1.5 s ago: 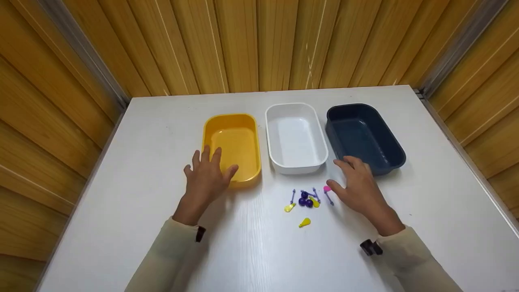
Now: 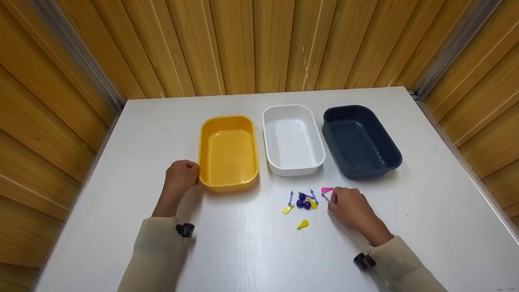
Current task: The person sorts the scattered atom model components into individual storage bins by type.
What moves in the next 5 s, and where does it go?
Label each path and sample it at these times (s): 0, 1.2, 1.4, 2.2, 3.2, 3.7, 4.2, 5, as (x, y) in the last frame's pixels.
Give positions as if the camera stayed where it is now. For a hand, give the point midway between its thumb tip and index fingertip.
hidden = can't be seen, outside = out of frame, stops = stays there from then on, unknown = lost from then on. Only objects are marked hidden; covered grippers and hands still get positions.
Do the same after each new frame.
purple bond stick: (326, 198) (287, 186) (277, 181) (251, 175) (222, 145) stops
right hand: (336, 207) (300, 191) (290, 186) (263, 176) (283, 183) (294, 190) (293, 197) (291, 198)

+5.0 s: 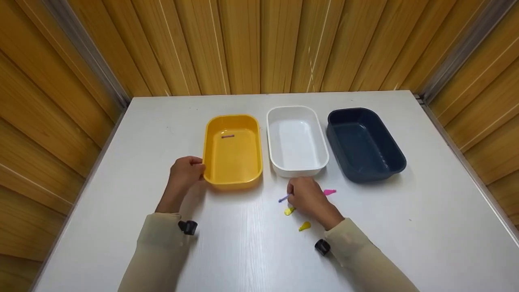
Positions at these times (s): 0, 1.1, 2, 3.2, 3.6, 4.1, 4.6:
purple bond stick: (284, 199) (282, 193) (266, 183) (218, 149) stops
right hand: (293, 199) (292, 199) (276, 188) (262, 178) (281, 183) (310, 188) (323, 196)

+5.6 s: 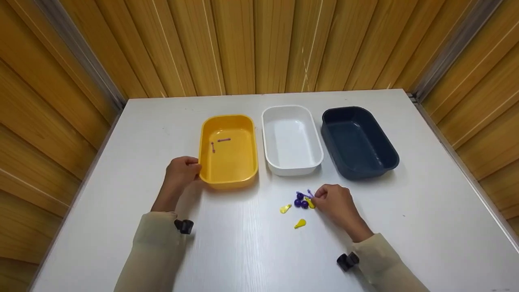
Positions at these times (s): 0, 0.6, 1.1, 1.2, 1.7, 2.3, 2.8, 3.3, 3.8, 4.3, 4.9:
purple bond stick: (311, 195) (312, 194) (304, 189) (303, 188) (287, 182) (268, 176) (256, 174) (234, 179) stops
right hand: (319, 202) (323, 204) (315, 199) (314, 199) (298, 191) (278, 185) (266, 181) (260, 178) (270, 179) (290, 180) (305, 187)

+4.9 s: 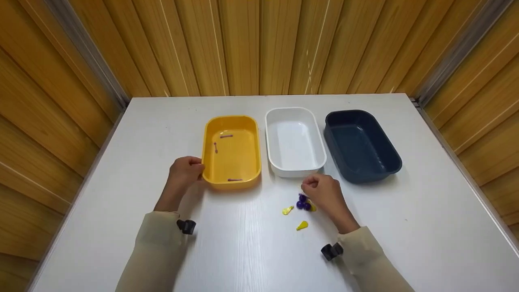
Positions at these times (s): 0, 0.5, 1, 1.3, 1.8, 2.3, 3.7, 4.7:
purple bond stick: (303, 195) (303, 195) (304, 196) (304, 195) (307, 193) (306, 189) (257, 172) (231, 179)
right hand: (308, 189) (314, 196) (315, 201) (316, 201) (317, 202) (316, 198) (267, 180) (272, 180)

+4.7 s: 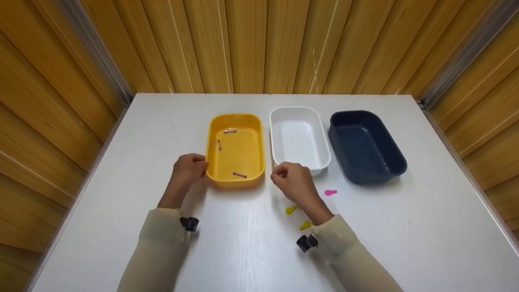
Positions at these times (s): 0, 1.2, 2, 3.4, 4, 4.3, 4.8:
left hand: (210, 164) (211, 165) (212, 156) (271, 154) (280, 154) stops
right hand: (276, 179) (303, 194) (318, 199) (339, 196) stops

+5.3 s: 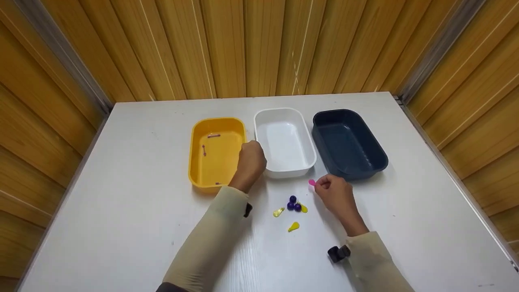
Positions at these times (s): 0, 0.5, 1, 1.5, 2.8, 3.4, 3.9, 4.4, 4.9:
pink teardrop piece: (312, 182) (307, 170) (294, 166) stops
yellow teardrop piece: (304, 208) (304, 208) (304, 208) (304, 208) (304, 207) (303, 204) (305, 198) (307, 178) (303, 166)
right hand: (322, 188) (315, 175) (315, 170) (318, 182) (309, 211) (312, 210) (314, 203) (315, 184) (311, 171)

